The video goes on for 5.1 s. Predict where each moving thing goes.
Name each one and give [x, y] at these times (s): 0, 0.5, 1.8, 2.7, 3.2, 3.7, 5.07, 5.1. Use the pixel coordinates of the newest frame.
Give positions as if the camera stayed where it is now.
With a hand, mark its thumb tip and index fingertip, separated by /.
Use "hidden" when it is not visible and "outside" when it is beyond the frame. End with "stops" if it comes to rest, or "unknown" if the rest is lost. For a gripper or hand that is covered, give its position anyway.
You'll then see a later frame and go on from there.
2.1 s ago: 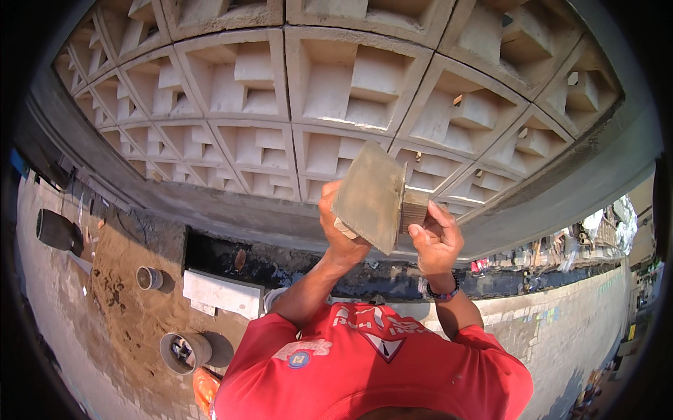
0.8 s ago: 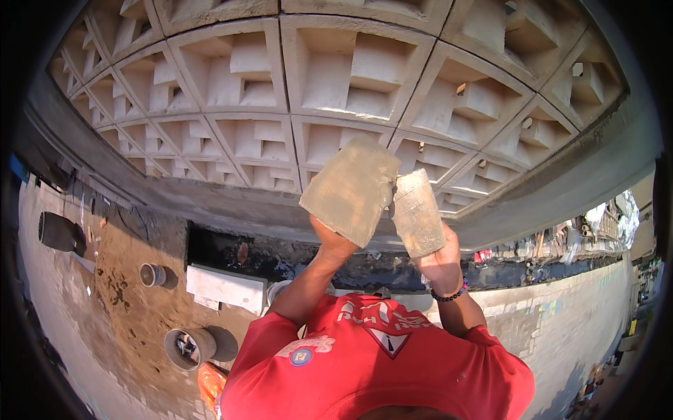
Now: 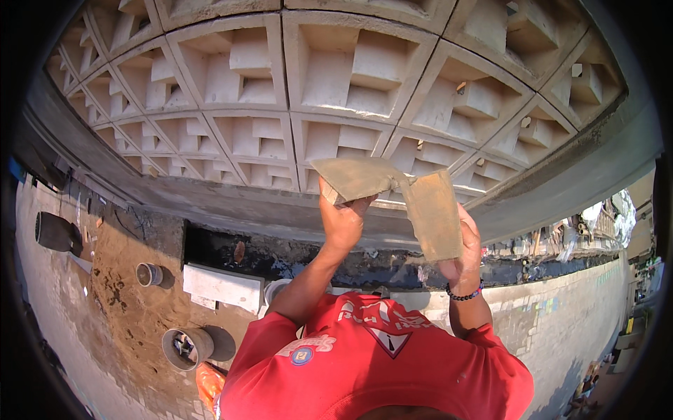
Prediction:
large plastering trowel: [355, 178] [362, 189] [330, 200] [337, 215] [329, 216] [323, 213] [266, 231] [265, 232]
small plastering trowel: [433, 216] [416, 215] [570, 133] [606, 82] [606, 74] [596, 56] outside outside
left hand: [373, 192]/[348, 171] [369, 209]/[356, 186] [330, 214]/[320, 185] [339, 228]/[322, 202] [330, 228]/[313, 200] [325, 226]/[308, 199] [268, 241]/[254, 222] [267, 241]/[253, 222]
right hand: [454, 218]/[438, 196] [432, 215]/[417, 204] [568, 158]/[576, 137] [610, 101]/[614, 93] [609, 89]/[612, 88] [595, 69]/[597, 71] outside outside

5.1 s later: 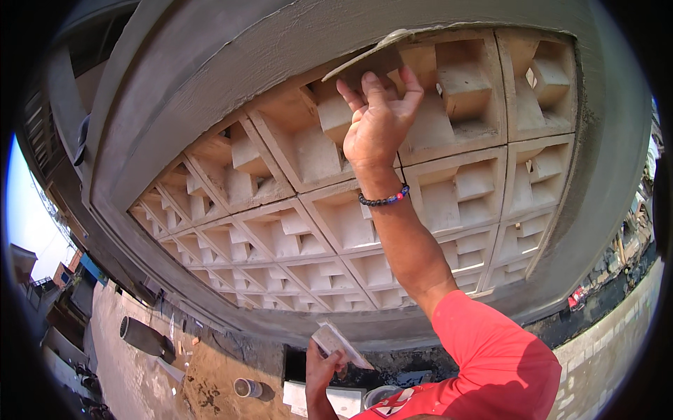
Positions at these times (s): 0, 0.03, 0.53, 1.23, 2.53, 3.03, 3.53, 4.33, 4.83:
large plastering trowel: [340, 344] [339, 345] [336, 343] [346, 316] [353, 309] [374, 311] [362, 311] [355, 299] [365, 300]
small plastering trowel: [367, 60] [364, 61] [335, 70] [281, 119] [414, 320] [427, 331] [419, 346] [602, 81] [576, 28]
left hand: [341, 351]/[330, 339] [340, 351]/[329, 339] [337, 350]/[325, 336] [348, 322]/[336, 308] [362, 323]/[345, 315] [382, 330]/[369, 321] [367, 323]/[351, 305] [364, 314]/[344, 295] [371, 312]/[352, 296]
right hand: [368, 77]/[397, 67] [365, 78]/[395, 67] [335, 87]/[367, 76] [292, 135]/[310, 111] [427, 320]/[408, 322] [442, 328]/[426, 328] [439, 340]/[421, 335] [610, 99]/[611, 82] [576, 36]/[583, 27]

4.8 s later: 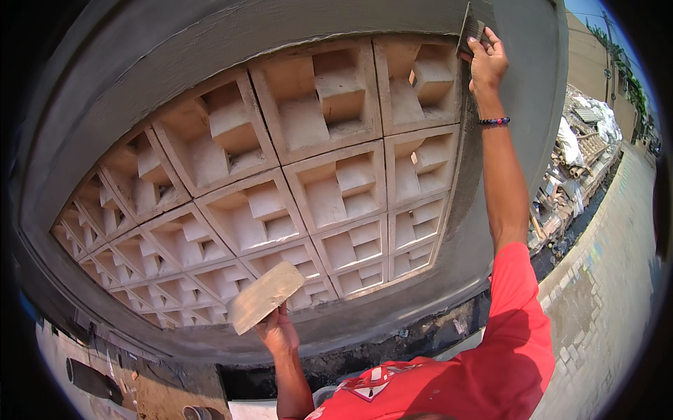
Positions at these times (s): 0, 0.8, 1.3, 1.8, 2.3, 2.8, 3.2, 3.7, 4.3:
large plastering trowel: [267, 297] [240, 310] [221, 324] [223, 327] [232, 324] [218, 355] [211, 374] [221, 388] outside
small plastering trowel: [472, 30] [289, 30] [155, 83] [284, 18] [263, 13] [95, 129] [75, 203] [179, 283] [271, 375]
left hand: [275, 308]/[255, 294] [250, 321]/[228, 308] [232, 333]/[210, 324] [233, 337]/[214, 326] [239, 334]/[223, 324] [228, 362]/[213, 358] [222, 378]/[208, 379] [234, 394]/[220, 395] outside
right hand: [470, 37]/[482, 29] [287, 33]/[311, 11] [157, 93]/[165, 63] [297, 21]/[309, 4] [261, 21]/outside [99, 136]/[92, 115] [84, 192]/[79, 194] [194, 282]/[178, 288] [284, 376]/[271, 378]

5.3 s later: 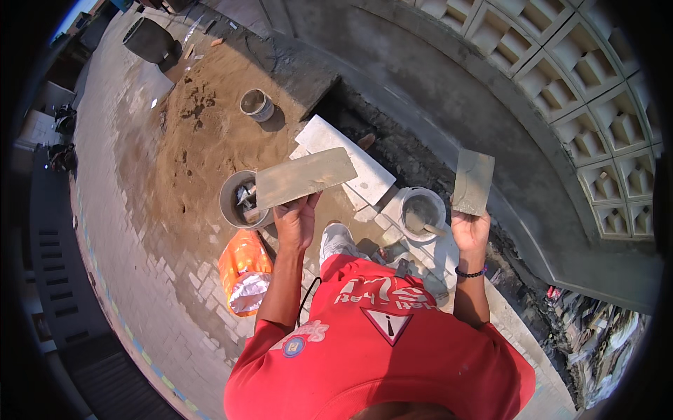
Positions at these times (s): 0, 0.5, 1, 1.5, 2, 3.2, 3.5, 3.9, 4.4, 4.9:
large plastering trowel: [305, 177] [296, 95] [337, 52] [338, 22] [331, 10] [340, 53] [345, 63] [347, 51] [389, 18] [381, 10]
small plastering trowel: [473, 182] [420, 117] [399, 33] [366, 14] [347, 29] [372, 61] [379, 76] [440, 51] hidden hidden
left hand: [303, 194]/[293, 177] [292, 107]/[288, 92] [333, 64]/[327, 48] [342, 30]/[335, 20] [331, 19]/[320, 11] [332, 50]/[339, 52] [339, 60]/[341, 61] [341, 48]/[344, 46] [388, 12]/[390, 12] outside/[373, 5]
right hand: [478, 200]/[471, 187] [429, 132]/[425, 121] [386, 46]/[424, 32] [367, 33]/[376, 13] [355, 49]/[353, 27] [380, 63]/[375, 54] [388, 85]/[378, 75] [438, 63]/[433, 48] unknown

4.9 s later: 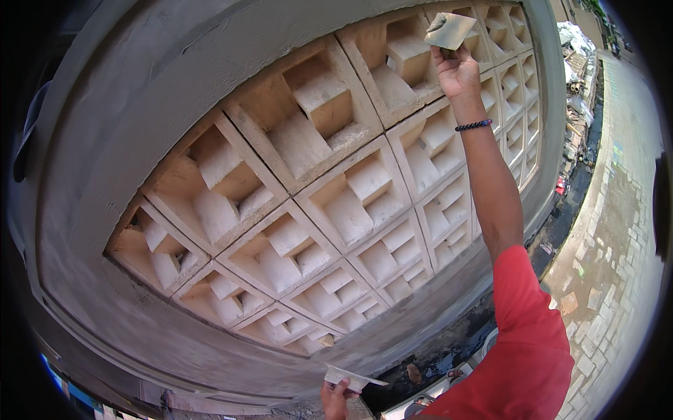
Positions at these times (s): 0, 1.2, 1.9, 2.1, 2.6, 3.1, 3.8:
large plastering trowel: [351, 378] [339, 371] [332, 374] [331, 376] [332, 378] [347, 366] [350, 371]
small plastering trowel: [449, 30] [421, 13] [381, 23] [348, 36] [321, 79] [441, 33] [416, 16]
left hand: [343, 381]/[339, 377] [334, 375]/[329, 369] [327, 378]/[323, 372] [324, 379]/[321, 373] [326, 381]/[323, 374] [340, 369]/[336, 361] [345, 375]/[340, 366]
right hand: [454, 41]/[452, 29] [423, 23]/[437, 18] [382, 33]/[403, 30] [351, 46]/[373, 40] [331, 90]/[348, 71] [447, 43]/[453, 34] [421, 26]/[433, 23]

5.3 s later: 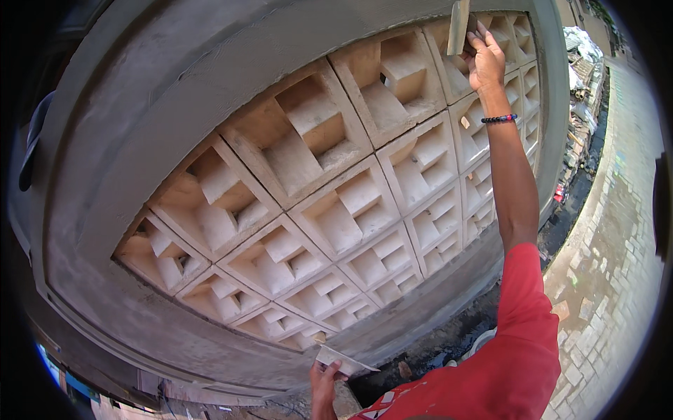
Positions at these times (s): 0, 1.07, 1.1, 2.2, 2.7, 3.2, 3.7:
large plastering trowel: [343, 360] [348, 359] [348, 359] [339, 363] [340, 358] [340, 361] [331, 371]
small plastering trowel: [461, 26] [337, 50] [348, 41] [220, 120] [459, 28] [413, 29] [282, 89]
left hand: [337, 363]/[335, 357] [343, 360]/[339, 353] [343, 360]/[339, 353] [334, 364]/[331, 357] [335, 359]/[332, 353] [335, 361]/[332, 355] [326, 372]/[323, 365]
right hand: [470, 35]/[472, 24] [365, 59]/[357, 34] [379, 49]/[374, 24] [265, 118]/[253, 84] [465, 37]/[468, 30] [419, 36]/[426, 31] [286, 98]/[312, 85]

